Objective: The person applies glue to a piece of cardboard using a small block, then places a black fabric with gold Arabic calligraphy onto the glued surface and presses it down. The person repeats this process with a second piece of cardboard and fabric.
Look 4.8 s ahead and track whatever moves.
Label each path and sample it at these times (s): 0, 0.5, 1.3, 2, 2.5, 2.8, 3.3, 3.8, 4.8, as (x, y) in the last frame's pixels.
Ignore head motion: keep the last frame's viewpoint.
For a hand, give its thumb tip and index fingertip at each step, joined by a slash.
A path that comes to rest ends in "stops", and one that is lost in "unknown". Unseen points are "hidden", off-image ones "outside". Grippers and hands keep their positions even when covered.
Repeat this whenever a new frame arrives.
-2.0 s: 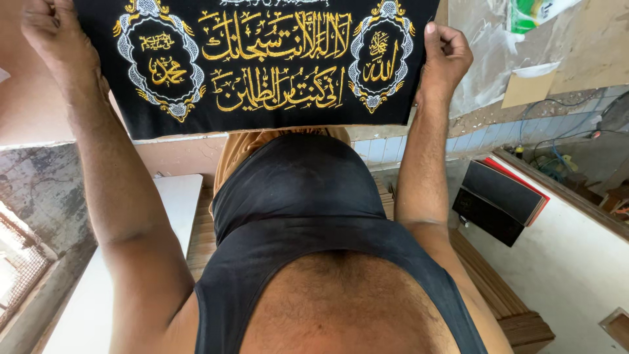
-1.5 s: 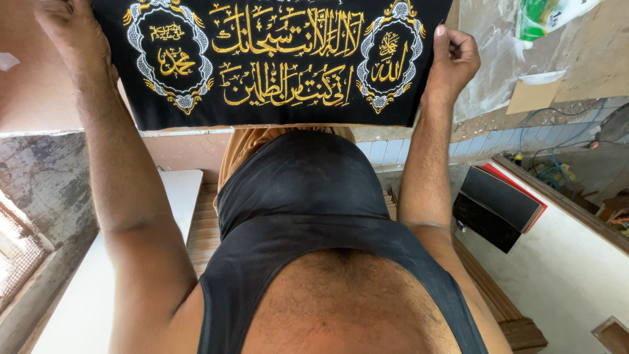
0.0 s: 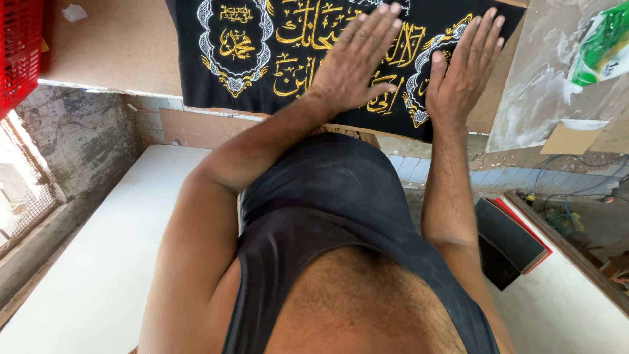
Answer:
black fabric with gold Arabic calligraphy: (332, 41) (332, 41) (348, 46) (347, 40) (353, 56) (360, 55) (367, 61) (365, 63) (380, 50)
brown cardboard backing board: (332, 44) (332, 44) (348, 49) (345, 43) (347, 58) (352, 56) (357, 61) (354, 60) (375, 49)
left hand: (400, 89)/(395, 20) (276, 36)/outside (175, 31)/(187, 55) (185, 27)/(186, 28) (192, 35)/(198, 54) (199, 36)/(204, 57) (205, 37)/(203, 64) (199, 41)/(199, 64) outside/(213, 17)
right hand: (441, 52)/(479, 18) (446, 55)/(486, 23) (446, 53)/(488, 20) (456, 51)/(496, 23) (360, 71)/(405, 9) (475, 54)/(539, 34) (477, 58)/(541, 33) (486, 69)/(525, 50) (381, 72)/(426, 21)

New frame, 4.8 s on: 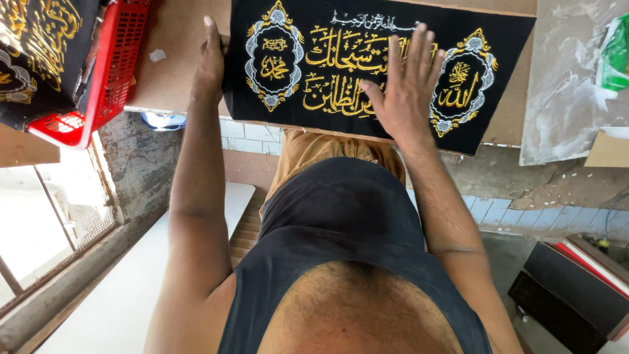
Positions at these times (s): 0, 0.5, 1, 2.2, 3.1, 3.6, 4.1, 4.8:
black fabric with gold Arabic calligraphy: (364, 67) (396, 73) (392, 69) (397, 76) (374, 73) (368, 62) (374, 67) (379, 76)
brown cardboard backing board: (364, 69) (380, 62) (360, 54) (371, 68) (395, 77) (399, 69) (412, 75) (401, 85)
left hand: (206, 22)/(227, 53) outside/(245, 12) outside/(233, 9) (246, 52)/(252, 56) (311, 56)/(283, 22) (324, 59)/(284, 21) (336, 59)/(290, 18) (307, 143)/(313, 149)
right hand: (361, 82)/(398, 37) (313, 62)/(352, 16) (306, 58)/(339, 19) unknown

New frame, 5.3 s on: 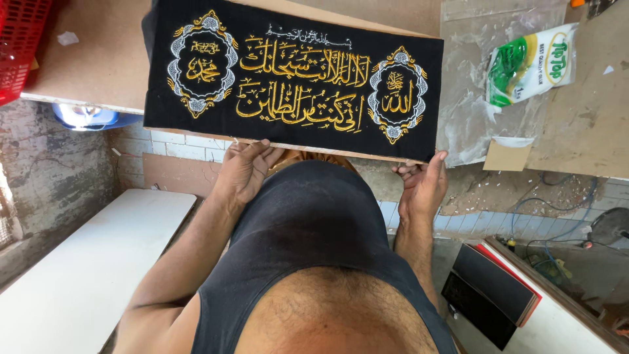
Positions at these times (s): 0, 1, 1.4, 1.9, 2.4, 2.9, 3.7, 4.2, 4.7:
black fabric with gold Arabic calligraphy: (298, 81) outside outside outside outside hidden hidden hidden hidden
small tan glue spreader block: (508, 154) (508, 154) (508, 154) (508, 154) (520, 154) (574, 150) (539, 103) (521, 107) (524, 135)
left hand: (265, 140)/(265, 138) outside outside (374, 10)/outside (384, 20)/(376, 6) (545, 71)/(536, 59) (626, 99)/(587, 86) (623, 92)/(582, 81) (617, 66)/(594, 47)
right hand: (446, 153)/(423, 142) (467, 145)/(434, 128) (459, 163)/(428, 149) (504, 170)/(495, 167) (530, 156)/(529, 157) (588, 158)/(592, 150) (575, 107)/(578, 101) (554, 119)/(558, 111) (559, 144)/(561, 134)

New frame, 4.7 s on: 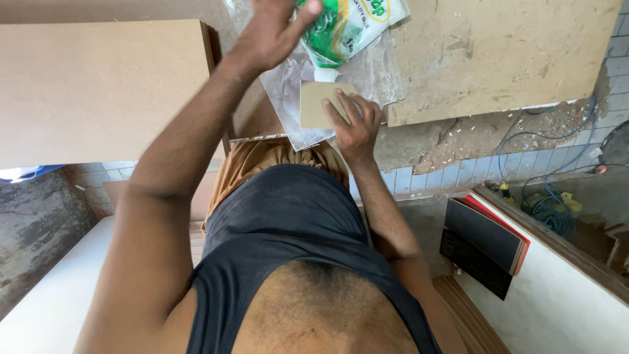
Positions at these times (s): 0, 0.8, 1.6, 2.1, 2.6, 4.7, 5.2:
small tan glue spreader block: (326, 104) (271, 164) (149, 121) outside (129, 166) (38, 107) (86, 165)
left hand: (308, 13)/outside outside (18, 43)/outside unknown
right hand: (339, 111)/(328, 101) (275, 171)/(276, 158) (154, 141)/(157, 127) (9, 145)/outside (139, 175)/(146, 165) (52, 136)/(49, 131) (98, 175)/(102, 168)

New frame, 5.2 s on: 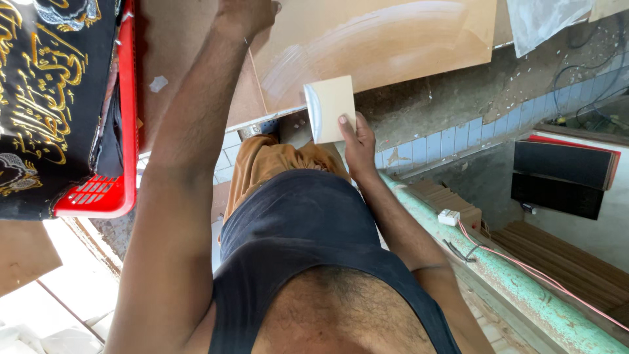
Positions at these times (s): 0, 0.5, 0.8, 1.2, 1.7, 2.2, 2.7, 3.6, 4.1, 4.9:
rectangular brown cardboard board: (364, 28) (336, 47) (319, 36) (350, 49) (350, 49) (350, 49) (350, 49) (350, 49) (320, 67) (333, 47)
small tan glue spreader block: (330, 109) (383, 119) (408, 98) (521, 22) (509, 5) (416, 77) (434, 63) (327, 149) (449, 109) (457, 60)
right hand: (338, 119)/(332, 115) (388, 129)/(384, 122) (418, 110)/(413, 100) (514, 37)/(526, 23) (506, 21)/(512, 5) (426, 98)/(425, 86) (430, 95)/(433, 82) (353, 149)/(349, 143) (458, 122)/(451, 112) (471, 73)/(465, 59)

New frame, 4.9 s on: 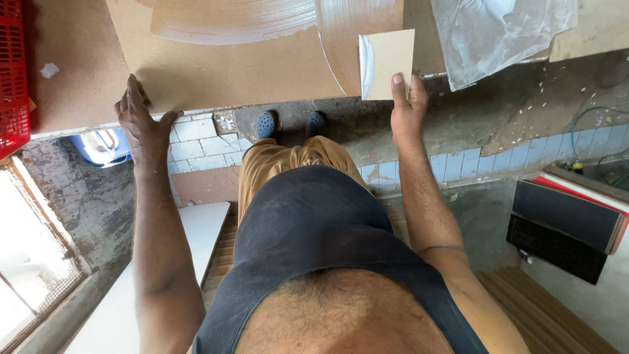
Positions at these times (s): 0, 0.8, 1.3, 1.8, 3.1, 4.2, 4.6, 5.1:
rectangular brown cardboard board: (260, 34) (264, 8) (264, 8) (264, 8) (264, 8) (236, 12) (264, 32) (276, 33)
small tan glue spreader block: (386, 65) (394, 43) (393, 25) (236, 36) (324, 105) (364, 110) (310, 68) (326, 70)
left hand: (182, 116)/(132, 79) (207, 90)/(163, 45) (177, 26)/(173, 25) (183, 22)/(178, 20) (140, 24)/(141, 24) (223, 92)/(224, 103) (201, 22)/(186, 3) (215, 26)/(201, 15)
right hand: (397, 79)/(397, 66) (374, 69)/(378, 60) (383, 35)/(385, 29) (247, 65)/(247, 56) (328, 117)/(324, 111) (368, 124)/(364, 117) (316, 91)/(310, 74) (320, 98)/(324, 87)

